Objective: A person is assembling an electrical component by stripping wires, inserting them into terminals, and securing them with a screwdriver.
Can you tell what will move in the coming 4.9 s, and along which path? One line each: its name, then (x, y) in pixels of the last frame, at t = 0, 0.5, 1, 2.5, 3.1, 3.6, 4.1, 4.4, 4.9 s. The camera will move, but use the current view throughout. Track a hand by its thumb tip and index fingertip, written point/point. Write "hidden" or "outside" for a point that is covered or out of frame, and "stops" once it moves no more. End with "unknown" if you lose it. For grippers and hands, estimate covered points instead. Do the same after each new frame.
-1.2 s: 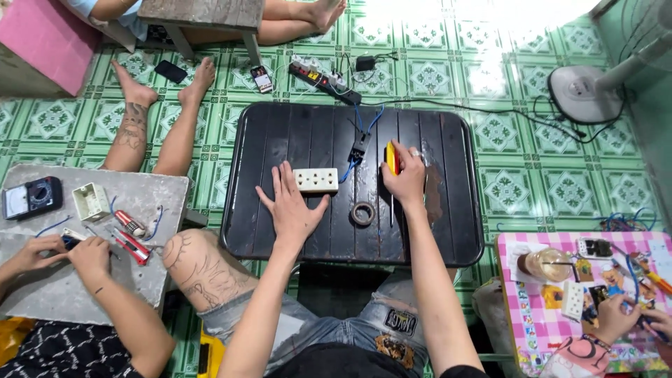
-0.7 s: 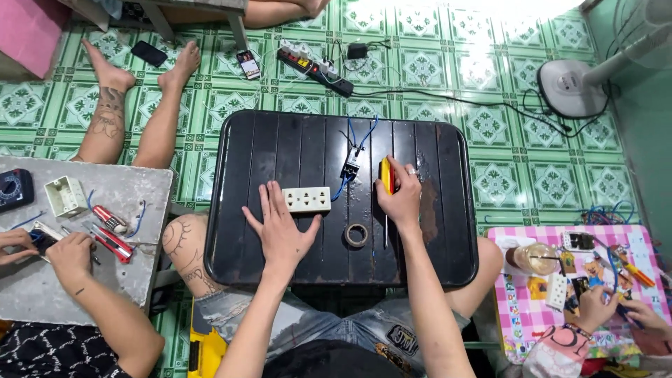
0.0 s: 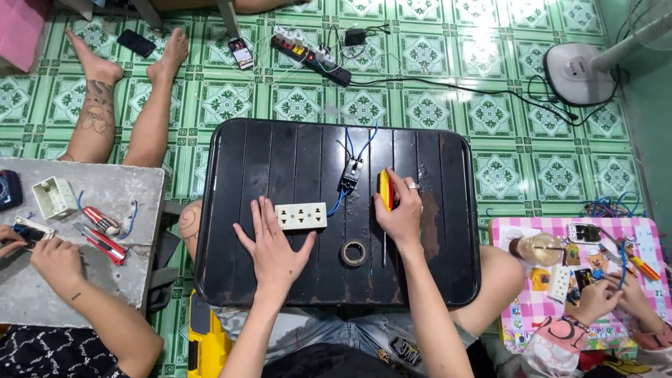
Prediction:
white power socket block: (300, 216) (302, 215) (299, 193) (337, 130) (342, 122) (352, 168) (377, 178) stops
black circuit breaker with blue wires: (350, 175) (350, 175) (359, 189) (328, 193) (308, 183) (302, 185) (295, 187) stops
yellow and red screwdriver: (384, 200) (388, 196) (432, 177) (448, 175) (453, 174) (450, 173) (449, 161) (451, 150) (425, 163)
left hand: (312, 234)/(267, 199) (328, 232)/(277, 193) (316, 218)/(289, 160) (328, 154)/(313, 121) (305, 196)/(311, 152) (325, 202)/(327, 151) (372, 195)/(382, 160) (378, 181)/(381, 154) (382, 183)/(383, 160)
right hand: (375, 197)/(386, 170) (381, 192)/(392, 166) (432, 158)/(447, 131) (460, 154)/(474, 137) (462, 155)/(477, 138) (459, 155)/(475, 137) (464, 145)/(479, 127) (466, 151)/(505, 141) (396, 168)/(461, 144)

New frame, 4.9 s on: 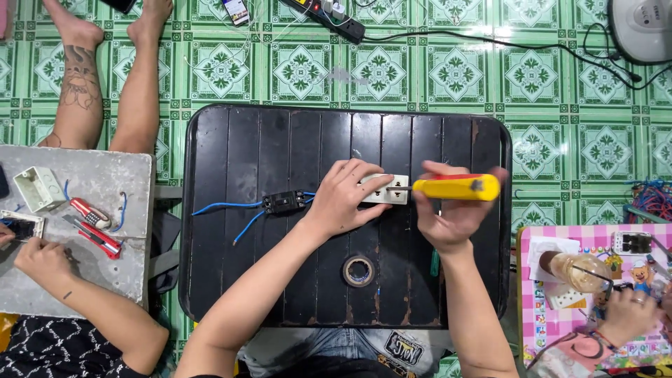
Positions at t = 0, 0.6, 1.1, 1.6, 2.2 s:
yellow and red screwdriver: (446, 188) (427, 178) (428, 176) (431, 185) (442, 171)
right hand: (409, 186)/(498, 171) (393, 189)/(410, 169) (392, 186)/(406, 171) (397, 191)/(405, 176) (414, 188)/(418, 163)

